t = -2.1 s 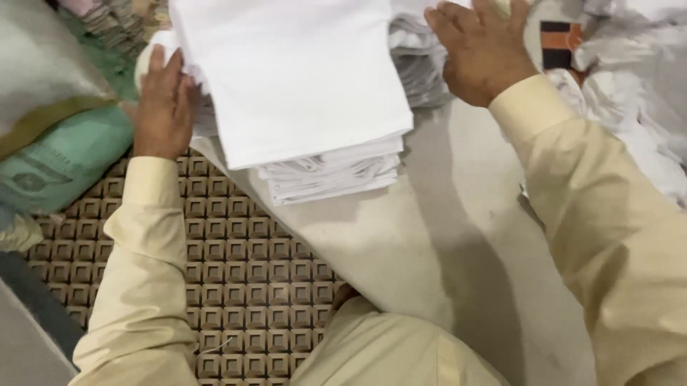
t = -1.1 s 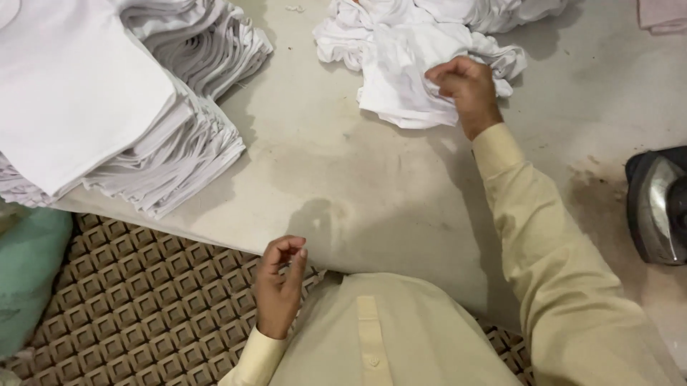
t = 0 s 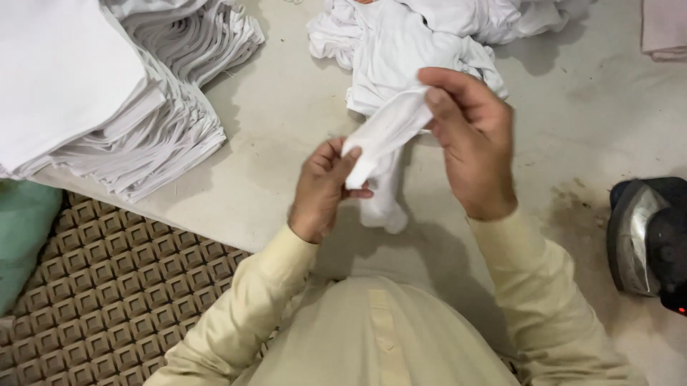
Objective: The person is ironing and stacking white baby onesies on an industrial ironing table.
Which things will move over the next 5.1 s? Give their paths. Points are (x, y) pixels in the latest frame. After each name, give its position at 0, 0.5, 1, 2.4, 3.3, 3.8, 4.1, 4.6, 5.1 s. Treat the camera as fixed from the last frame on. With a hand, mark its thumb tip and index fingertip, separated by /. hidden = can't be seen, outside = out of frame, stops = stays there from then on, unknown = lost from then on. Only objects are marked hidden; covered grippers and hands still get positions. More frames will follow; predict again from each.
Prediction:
white long-sleeved baby shirt: (386, 145) (355, 197) (333, 224) (400, 218) (395, 210) (394, 203) (392, 208) (395, 211) (399, 216)
left hand: (360, 154)/(358, 148) (323, 256)/(304, 224) (265, 256)/(264, 239) (337, 271)/(343, 256) (288, 152)/(281, 158) (289, 168)/(277, 161) (285, 176)/(262, 153) (387, 192)/(373, 149) (394, 213)/(404, 204)
right hand: (427, 102)/(425, 82) (375, 255)/(387, 237) (390, 280)/(395, 275) (439, 307)/(436, 279) (394, 177)/(390, 168) (379, 176)/(377, 166) (383, 171)/(375, 160) (339, 279)/(344, 280) (500, 223)/(515, 209)

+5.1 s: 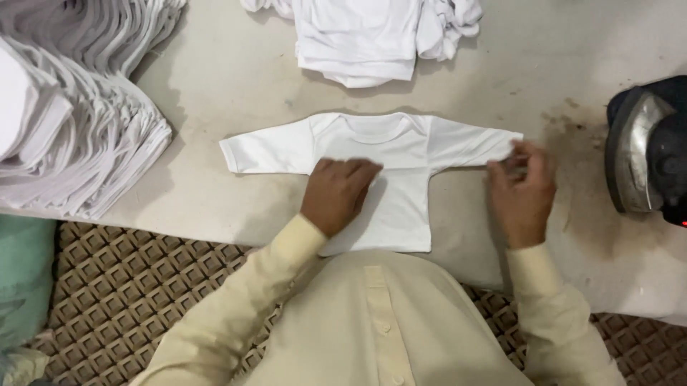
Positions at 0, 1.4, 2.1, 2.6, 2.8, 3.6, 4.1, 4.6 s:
steam iron with black handle: (655, 155) (655, 155) (662, 156) (496, 170) (452, 158) (350, 132) (253, 157) (355, 178)
white long-sleeved baby shirt: (376, 182) (378, 166) (374, 174) (374, 174) (374, 174) (367, 183) stops
left hand: (371, 181)/(380, 168) (443, 153)/(434, 110) (446, 166)/(432, 110) (440, 166)/(424, 107) (357, 146)/(331, 102) (228, 165)/(221, 147) (174, 166)/(183, 161) (230, 162)/(189, 154)
right hand: (487, 169)/(502, 151) (504, 149)/(515, 125) (669, 123)/outside (503, 153)/(519, 134) (455, 157)/(469, 129) (328, 140)/(335, 116) (197, 158)/(209, 131) (318, 179)/(343, 161)

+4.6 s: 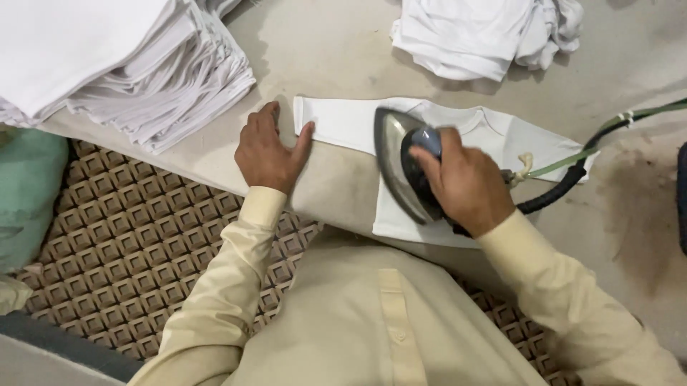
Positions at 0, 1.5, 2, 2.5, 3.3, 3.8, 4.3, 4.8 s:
steam iron with black handle: (421, 166) (581, 168) (659, 262) outside stops
white long-sleeved baby shirt: (440, 174) (440, 174) (440, 174) (434, 175) outside stops
white long-sleeved baby shirt: (462, 32) (462, 32) (462, 32) (462, 32) (462, 32) (462, 32) (462, 5) (519, 99)
left hand: (311, 123)/(273, 107) (315, 123)/(282, 110) (311, 122)/(278, 111) (318, 98)/(296, 94) outside (14, 141)/outside (359, 196)/(365, 187) (462, 109)/(456, 107)
right hand: (410, 155)/(434, 142) (617, 112)/(635, 134) outside (621, 156)/(656, 118) outside (351, 130)/(341, 107) outside (664, 77)/(661, 40)

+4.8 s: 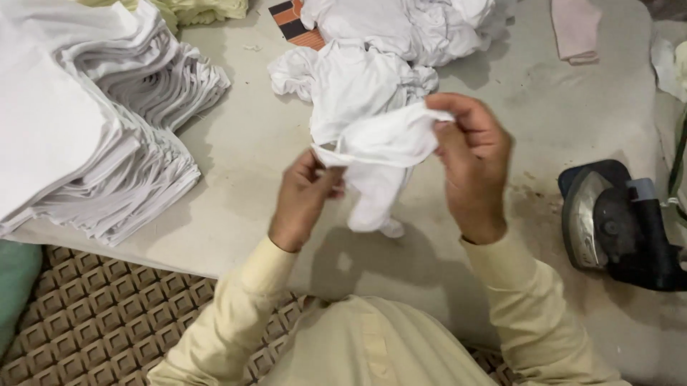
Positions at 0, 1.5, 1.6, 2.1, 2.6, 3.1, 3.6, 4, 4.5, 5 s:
white long-sleeved baby shirt: (381, 155) (367, 202) (370, 275) (378, 176) (367, 234) (367, 233) (359, 223) (358, 222) (363, 228) (362, 235)
left hand: (341, 168)/(341, 167) (258, 224)/(264, 233) (268, 249)/(290, 255) (307, 216)/(317, 204) (303, 184)/(296, 172) (239, 202)/(231, 201) (240, 196)/(232, 188) (237, 206)/(220, 191) (332, 205)/(321, 173) (339, 300)/(333, 259)
right hand: (433, 129)/(426, 108) (473, 227)/(471, 231) (460, 274)/(457, 298) (452, 233)/(440, 217) (407, 203)/(403, 186) (425, 210)/(424, 195) (353, 173)/(356, 164) (346, 193)/(331, 179) (316, 292)/(321, 277) (389, 290)/(390, 280)

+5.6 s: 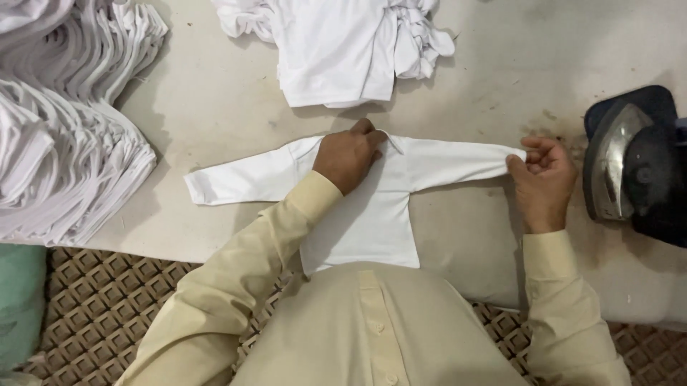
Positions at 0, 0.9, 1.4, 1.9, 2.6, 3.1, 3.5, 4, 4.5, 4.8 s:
steam iron with black handle: (642, 172) (642, 172) (642, 172) (645, 172) (442, 173) (395, 153) (396, 156) (357, 165) (338, 166) (337, 167)
left hand: (376, 153)/(378, 141) (404, 171)/(402, 139) (420, 179)/(404, 135) (419, 181)/(403, 132) (407, 214)/(393, 197) (408, 266)/(411, 267) (320, 268)/(317, 258) (196, 208)/(182, 200) (193, 197)/(183, 178) (194, 194)/(183, 177)
right hand: (510, 157)/(524, 143) (507, 152)/(505, 146) (442, 169)/(463, 139) (674, 131)/outside (439, 175)/(441, 143) (372, 129)/(395, 114) (372, 128)/(391, 115) (337, 170)/(343, 136) (308, 166)/(316, 138) (308, 166)/(315, 139)

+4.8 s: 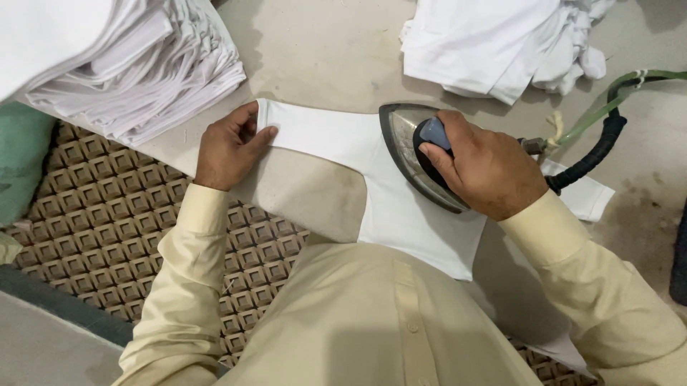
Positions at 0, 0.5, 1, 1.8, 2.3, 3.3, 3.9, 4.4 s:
steam iron with black handle: (438, 155) (407, 155) (272, 144) (383, 232) (384, 240) (464, 269) (501, 239) (686, 276)
left hand: (273, 131)/(264, 108) (266, 128)/(262, 106) (220, 122)/(214, 115) (255, 130)/(231, 107) (258, 128)/(232, 109) (300, 157)/(288, 140) (426, 238)/(422, 190) (429, 239)/(424, 188)
right hand: (429, 150)/(442, 122) (395, 160)/(396, 127) (254, 125)/(273, 103) (370, 236)/(386, 211) (369, 251)/(385, 225) (467, 260)/(494, 241) (505, 215)/(524, 208) outside

